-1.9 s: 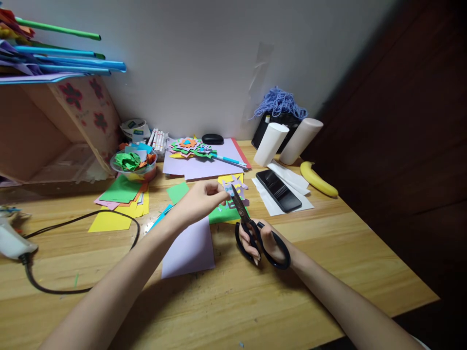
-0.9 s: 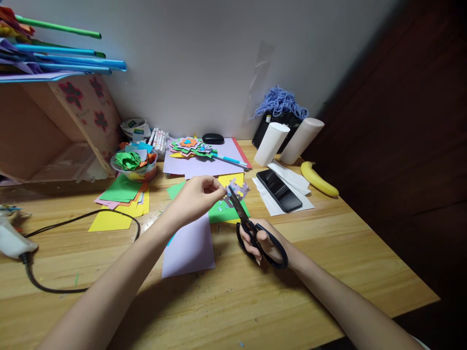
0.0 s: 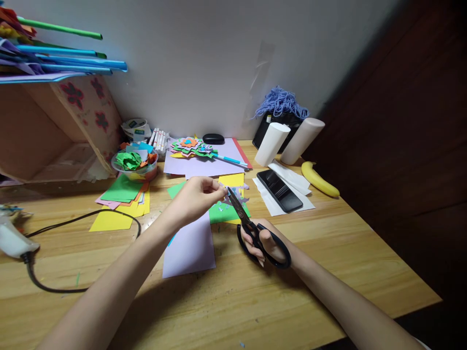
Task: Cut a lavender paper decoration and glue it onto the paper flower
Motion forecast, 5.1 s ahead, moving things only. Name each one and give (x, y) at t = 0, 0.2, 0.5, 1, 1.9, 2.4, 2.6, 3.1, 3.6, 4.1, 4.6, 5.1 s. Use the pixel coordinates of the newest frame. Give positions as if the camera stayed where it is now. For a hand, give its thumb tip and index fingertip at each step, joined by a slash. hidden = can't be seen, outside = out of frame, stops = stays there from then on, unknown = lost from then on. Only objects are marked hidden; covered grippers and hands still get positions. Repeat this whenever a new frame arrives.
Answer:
right hand: (267, 233)/(249, 242) (269, 234)/(250, 242) (271, 230)/(251, 243) (269, 232)/(250, 244) (264, 234)/(250, 242) (264, 243)/(248, 243) (259, 243)/(250, 241) (257, 243)/(251, 241) (258, 242)/(248, 239) (270, 236)/(245, 243) (263, 236)/(247, 241) (257, 236)/(248, 240)

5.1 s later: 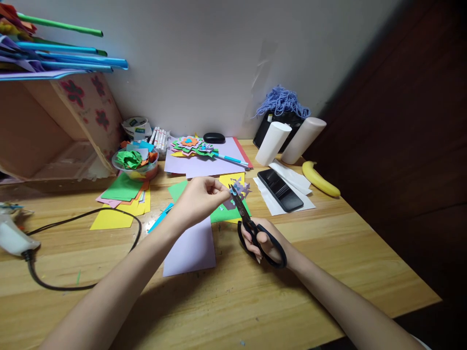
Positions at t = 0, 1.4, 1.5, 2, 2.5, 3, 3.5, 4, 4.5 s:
small lavender paper cutout: (238, 189) (228, 187) stops
right hand: (258, 235)/(249, 239) (272, 235)/(246, 244) (270, 235)/(247, 243) (265, 236)/(246, 242) (259, 237)/(247, 240) (256, 236)/(250, 236) (253, 232)/(251, 236) (243, 239)/(248, 238) (242, 242)/(250, 235)

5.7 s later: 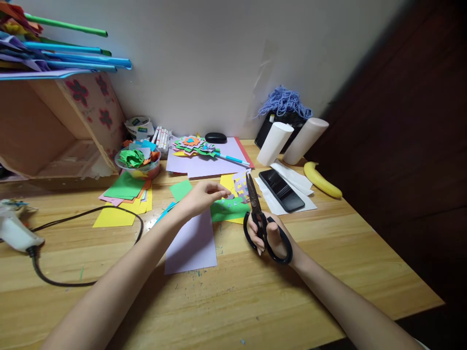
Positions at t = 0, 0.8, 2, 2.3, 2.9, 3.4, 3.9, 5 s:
black scissors: (259, 218) (254, 217) (252, 220) stops
small lavender paper cutout: (239, 186) (232, 176) (231, 195) (232, 193) (229, 187) (228, 187) (229, 187) (228, 183)
left hand: (230, 195)/(231, 197) (239, 183)/(238, 183) (241, 200)/(241, 200) (240, 200)/(240, 199) (234, 196)/(234, 203) (234, 196)/(233, 201) (229, 190)/(225, 197) (229, 187)/(225, 193)
right hand: (273, 226)/(254, 232) (281, 229)/(248, 234) (270, 228)/(243, 236) (266, 228)/(247, 236) (262, 230)/(248, 235) (258, 229)/(247, 234) stops

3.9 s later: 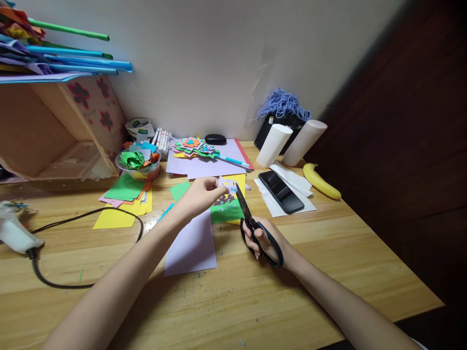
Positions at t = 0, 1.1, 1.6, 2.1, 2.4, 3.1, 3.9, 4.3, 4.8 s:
black scissors: (251, 224) (250, 224) (249, 226) (249, 228) (248, 228) (250, 227) (249, 229) (249, 228) (270, 204)
small lavender paper cutout: (229, 189) (228, 185) (227, 184) (226, 184) (226, 184) (229, 185) (229, 187) (227, 185) (210, 167)
left hand: (229, 191)/(225, 198) (229, 188)/(224, 194) (228, 184)/(222, 191) (225, 186)/(221, 192) (226, 185)/(222, 193) (230, 186)/(225, 193) (229, 187)/(225, 194) (230, 185)/(224, 194) (215, 166)/(212, 177)
right hand: (258, 233)/(248, 235) (256, 233)/(249, 236) (259, 236)/(250, 241) (259, 239)/(252, 242) (259, 243)/(252, 241) (272, 236)/(249, 242) (269, 238)/(250, 244) (263, 237)/(250, 243) (261, 209)/(267, 209)

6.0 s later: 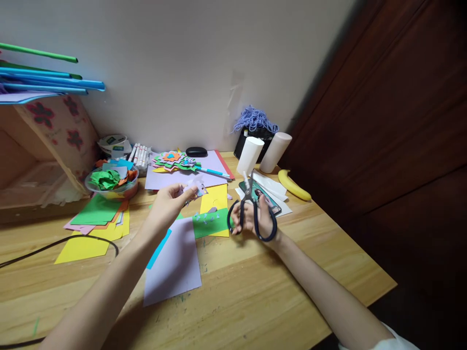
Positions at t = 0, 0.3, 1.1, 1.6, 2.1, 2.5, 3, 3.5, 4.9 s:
black scissors: (243, 212) (231, 228) (282, 189) (278, 197) (289, 185) (266, 192) (231, 233) stops
small lavender paper cutout: (195, 187) (197, 189) (202, 190) (206, 191) (204, 189) (202, 190) (204, 194) (210, 201) (212, 203)
left hand: (201, 187)/(197, 196) (203, 188)/(199, 196) (208, 192)/(201, 198) (209, 192)/(204, 198) (209, 192)/(202, 198) (207, 192)/(201, 199) (208, 195)/(202, 200) (217, 203)/(207, 205) (218, 204)/(207, 207)

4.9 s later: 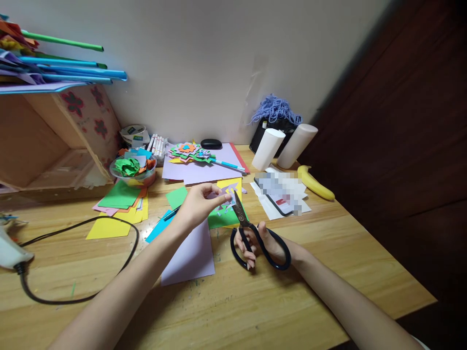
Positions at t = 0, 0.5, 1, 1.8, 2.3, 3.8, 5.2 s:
small lavender paper cutout: (228, 194) (219, 185) (223, 190) (233, 196) (233, 191) (232, 190) (238, 195)
left hand: (235, 196)/(223, 198) (225, 186)/(214, 190) (231, 190)/(219, 195) (238, 199)/(229, 202) (242, 199)/(233, 201) (227, 186)/(222, 192) (237, 201)/(235, 207)
right hand: (267, 222)/(242, 249) (268, 218)/(244, 248) (268, 220)/(246, 251) (264, 220)/(241, 247) (264, 221)/(241, 243) (264, 224)/(245, 240) (266, 224)/(244, 244)

